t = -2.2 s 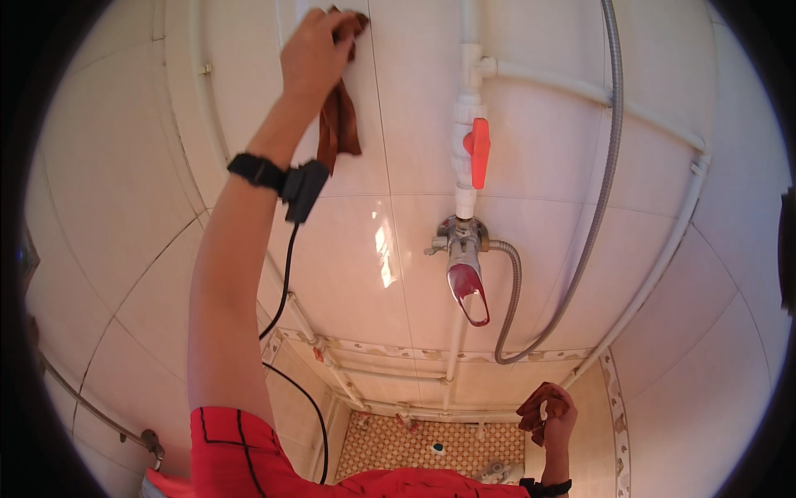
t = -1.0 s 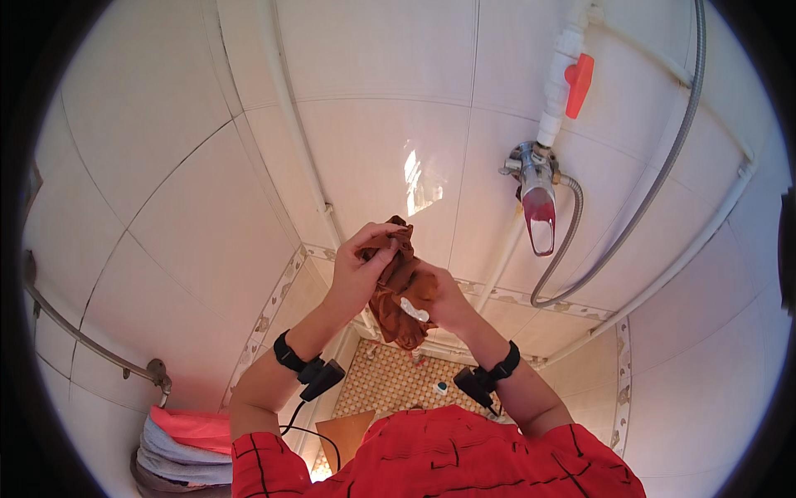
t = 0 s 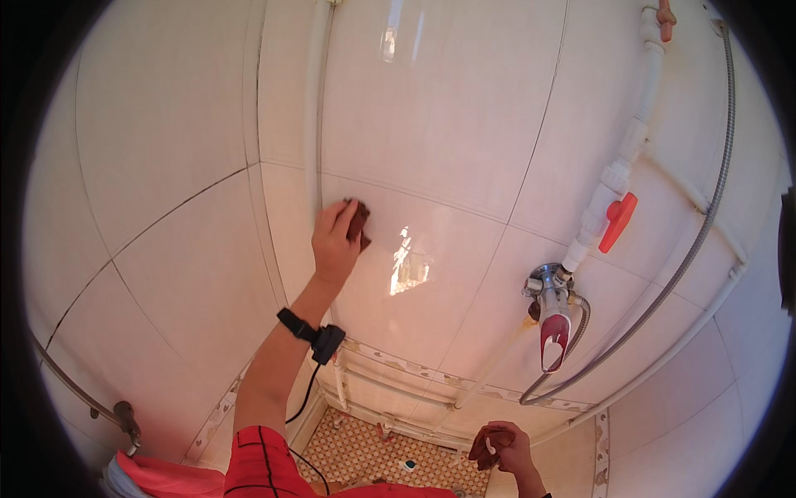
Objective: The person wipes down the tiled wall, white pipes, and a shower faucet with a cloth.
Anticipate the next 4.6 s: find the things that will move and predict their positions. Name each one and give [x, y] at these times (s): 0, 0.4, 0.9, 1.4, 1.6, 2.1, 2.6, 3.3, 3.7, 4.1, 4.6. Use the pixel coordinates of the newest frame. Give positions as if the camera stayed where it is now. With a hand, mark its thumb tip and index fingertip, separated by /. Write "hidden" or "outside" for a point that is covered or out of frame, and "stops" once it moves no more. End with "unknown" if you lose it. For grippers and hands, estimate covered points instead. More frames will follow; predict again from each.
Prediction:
brown cloth: [357, 222] outside [527, 135] [554, 109] [557, 3] [565, 10] [553, 8] outside outside [601, 58] outside
brown cloth with white tag: [489, 446] [490, 438] [507, 454] [514, 452] [515, 449] [515, 452] [516, 452] [515, 451] [514, 454] [508, 461] [516, 471]
left hand: [355, 215]/[356, 193] outside [514, 138]/[534, 128] [550, 90]/[575, 87] outside outside outside outside outside [601, 58]/[611, 58] [634, 20]/[639, 19]
right hand: [486, 442]/[490, 427] [490, 433]/[495, 418] [507, 448]/[514, 435] [515, 447]/[522, 436] [516, 445]/[523, 433] [518, 447]/[524, 436] [520, 447]/[526, 437] [518, 446]/[525, 437] [517, 448]/[523, 440] [511, 457]/[518, 448] [519, 464]/[526, 456]

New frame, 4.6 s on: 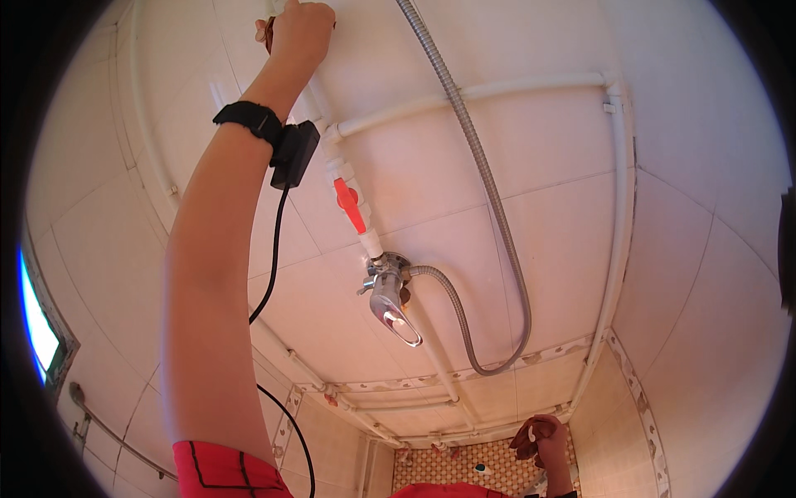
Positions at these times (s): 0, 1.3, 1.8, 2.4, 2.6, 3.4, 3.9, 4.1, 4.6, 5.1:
brown cloth: [270, 34] [255, 18] [255, 17] [247, 57] [241, 55] [275, 19] [290, 16] [301, 43] [330, 110] [314, 35]
brown cloth with white tag: [531, 438] [535, 412] [539, 402] [550, 423] [558, 427] [600, 425] [599, 419] [601, 419] [606, 432] [590, 431]
left hand: [306, 29]/[309, 23] [248, 2]/outside [248, 11]/outside [252, 43]/[256, 28] [234, 32]/[234, 23] outside [332, 15]/[316, 15] [325, 4]/[310, 4] outside [347, 28]/[339, 26]
right hand: [530, 431]/[536, 420] [539, 409]/[536, 397] [544, 397]/[542, 387] [556, 414]/[554, 405] [566, 421]/[565, 410] [599, 428]/[597, 419] [600, 420]/[599, 409] [603, 421]/[603, 410] [609, 430]/[609, 420] [596, 424]/[596, 413]

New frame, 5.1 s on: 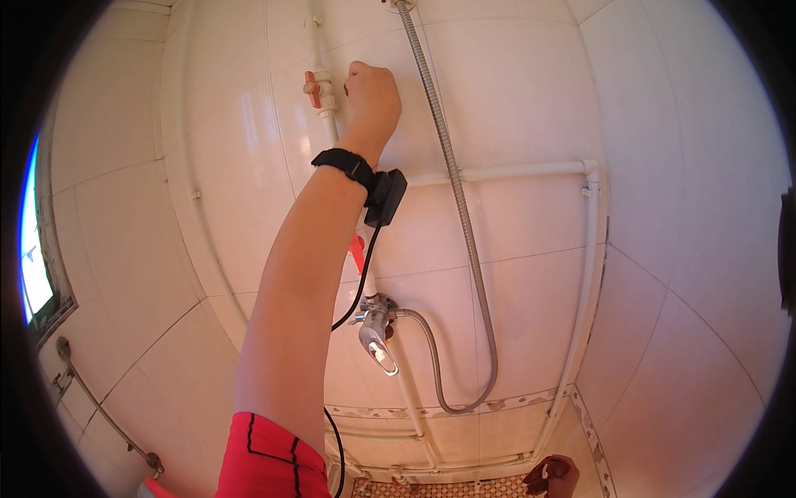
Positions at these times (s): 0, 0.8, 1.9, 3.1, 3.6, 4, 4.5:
brown cloth: [347, 90] [367, 193] [411, 325] [391, 434] [352, 428] [312, 279] [350, 228]
brown cloth with white tag: [545, 474] [531, 481] [422, 448] [394, 479] [364, 471] [398, 470] [458, 486]
left hand: [376, 90]/[369, 86] [394, 129]/[406, 123] [402, 309]/[413, 310] [385, 428]/[396, 427] [337, 419]/[350, 416] [312, 269]/[310, 259] [355, 234]/[352, 219]
right hand: [551, 469]/[552, 459] [533, 476]/[540, 467] [421, 439]/[421, 418] [399, 485]/[388, 464] [357, 478]/[348, 460] [395, 471]/[388, 453] [454, 483]/[456, 470]

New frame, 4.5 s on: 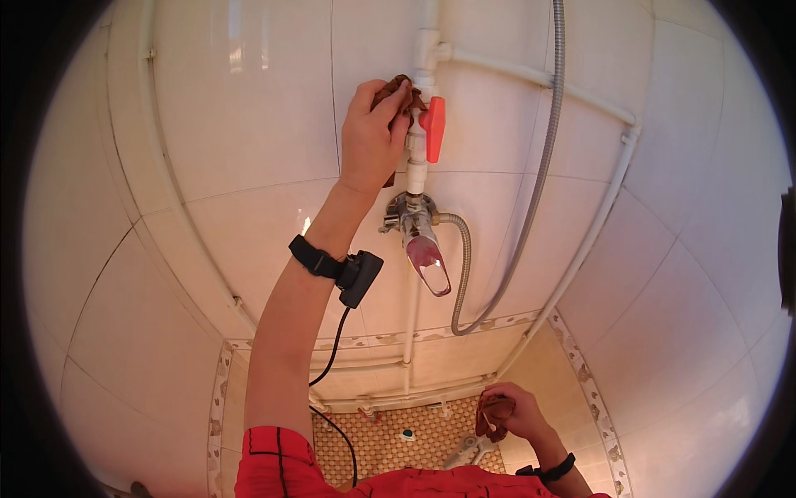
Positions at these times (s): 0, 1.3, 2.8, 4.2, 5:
brown cloth: [400, 102] [408, 165] [523, 343] [491, 154] [467, 58]
brown cloth with white tag: [494, 415] [502, 422] [505, 400] [547, 415] [539, 415]
left hand: [405, 112]/[406, 91] [393, 184]/[414, 160] [520, 337]/[534, 324] [489, 120]/[500, 97] [468, 79]/[473, 67]
right hand: [488, 412]/[488, 398] [495, 420]/[498, 404] [497, 406]/[501, 377] [543, 412]/[546, 394] [534, 414]/[539, 395]

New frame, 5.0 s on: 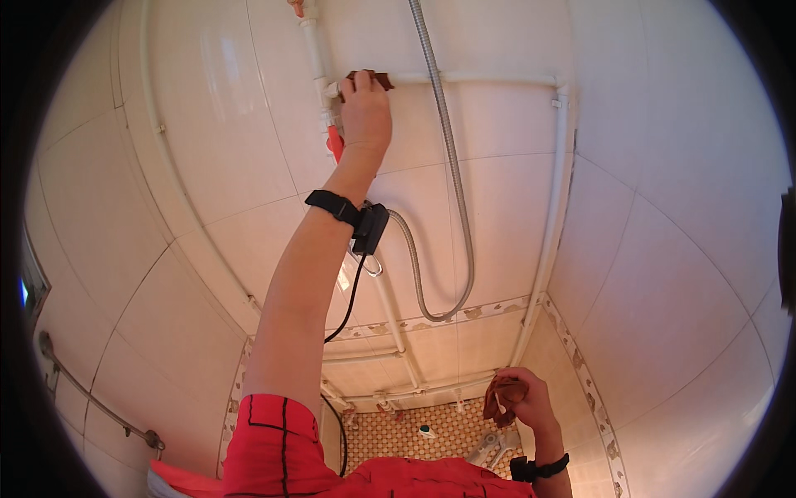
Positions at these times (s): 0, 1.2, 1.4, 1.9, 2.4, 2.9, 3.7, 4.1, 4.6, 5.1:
brown cloth: [371, 82] [398, 103] [344, 113] [406, 121] [446, 236] [410, 175] outside [371, 37] outside [340, 40]
brown cloth with white tag: [504, 398] [507, 397] [511, 400] [485, 364] [451, 316] [433, 311] [504, 373] [500, 377] [504, 384] [520, 392]
left hand: [377, 98]/[378, 88] [368, 62]/[370, 62] [354, 63]/[355, 64] [402, 77]/[397, 73] [448, 222]/[448, 218] [403, 158]/[405, 156] outside [339, 50]/[369, 32] outside [351, 61]/[347, 56]
right hand: [499, 396]/[502, 376] [506, 395]/[510, 377] [507, 398]/[513, 379] [489, 357]/[488, 338] [463, 287]/[454, 275] [427, 309]/[425, 279] [505, 365]/[502, 354] [499, 367]/[499, 358] [511, 369]/[503, 365] [527, 372]/[519, 370]

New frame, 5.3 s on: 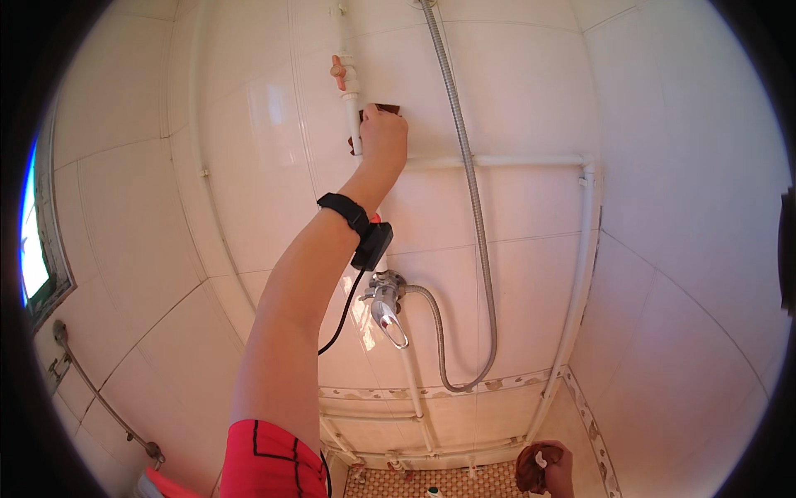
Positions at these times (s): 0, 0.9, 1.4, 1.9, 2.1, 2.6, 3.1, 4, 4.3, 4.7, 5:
brown cloth: [377, 113] [364, 85] [393, 44] [401, 77] [411, 55] [455, 23] [461, 102] [533, 61] [425, 2] [555, 55] [497, 76]
brown cloth with white tag: [535, 467] [541, 470] [533, 465] [533, 465] [540, 468] [547, 465] [551, 467] [660, 429] [652, 428] stops
left hand: [380, 129]/[377, 123] [382, 99]/[380, 95] [382, 51]/[386, 49] [395, 77]/[406, 71] [403, 60]/[410, 54] [444, 22]/[453, 12] [475, 112]/[471, 114] [526, 61]/[523, 59] [453, 7]/[448, 7] [558, 69]/[558, 63] [492, 89]/[497, 77]
right hand: [539, 453]/[537, 446] [543, 459]/[545, 449] [537, 455]/[537, 446] [538, 455]/[540, 447] [546, 456]/[548, 447] [553, 454]/[554, 448] [561, 452]/[558, 447] [657, 428]/[676, 417] [645, 433]/[666, 422] stops

